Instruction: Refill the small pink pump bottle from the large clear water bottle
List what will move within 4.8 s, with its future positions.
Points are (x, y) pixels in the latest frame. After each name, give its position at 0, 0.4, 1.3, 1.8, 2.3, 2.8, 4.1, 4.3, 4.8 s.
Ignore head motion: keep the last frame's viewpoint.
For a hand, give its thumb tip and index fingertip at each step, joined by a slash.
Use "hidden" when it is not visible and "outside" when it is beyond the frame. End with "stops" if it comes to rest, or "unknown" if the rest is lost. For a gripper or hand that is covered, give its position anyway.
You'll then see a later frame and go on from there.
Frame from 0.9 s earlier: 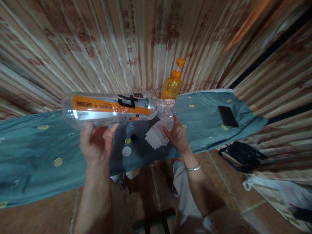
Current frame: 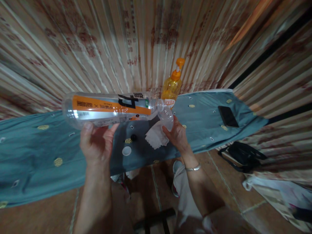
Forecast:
left hand: (95, 120)/(90, 107) (95, 119)/(93, 111) (93, 120)/(96, 117) (93, 120)/(97, 117) (94, 120)/(97, 118) (92, 120)/(97, 118) (93, 119)/(96, 116) (94, 119)/(96, 116) (95, 119)/(95, 118)

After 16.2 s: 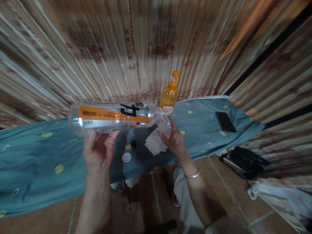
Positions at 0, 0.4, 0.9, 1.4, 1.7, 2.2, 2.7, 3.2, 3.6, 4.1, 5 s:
large clear water bottle with orange label: (114, 118) (113, 118) (113, 118) (113, 117) (113, 117) (113, 117) (113, 117) (113, 117) (116, 115) (117, 115) (119, 112)
left hand: (95, 127)/(99, 124) (96, 128)/(99, 125) (95, 127)/(98, 127) (94, 127)/(98, 125) (96, 127)/(99, 128) (95, 127)/(99, 125) (95, 127)/(98, 124) (95, 126)/(99, 124) (95, 125)/(98, 128) (95, 124)/(99, 124) (94, 121)/(98, 121)

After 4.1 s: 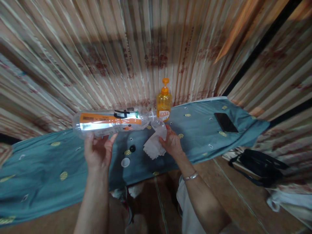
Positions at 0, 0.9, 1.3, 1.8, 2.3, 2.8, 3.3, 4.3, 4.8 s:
large clear water bottle with orange label: (113, 122) (115, 119) (115, 118) (116, 116) (117, 116) (115, 117) stops
left hand: (92, 130)/(97, 130) (92, 127)/(96, 128) (92, 125)/(96, 126) (94, 121)/(98, 122) (94, 123)/(96, 125) (94, 124)/(97, 125) (95, 125)/(100, 127) (96, 125)/(100, 125) (96, 125)/(100, 124)

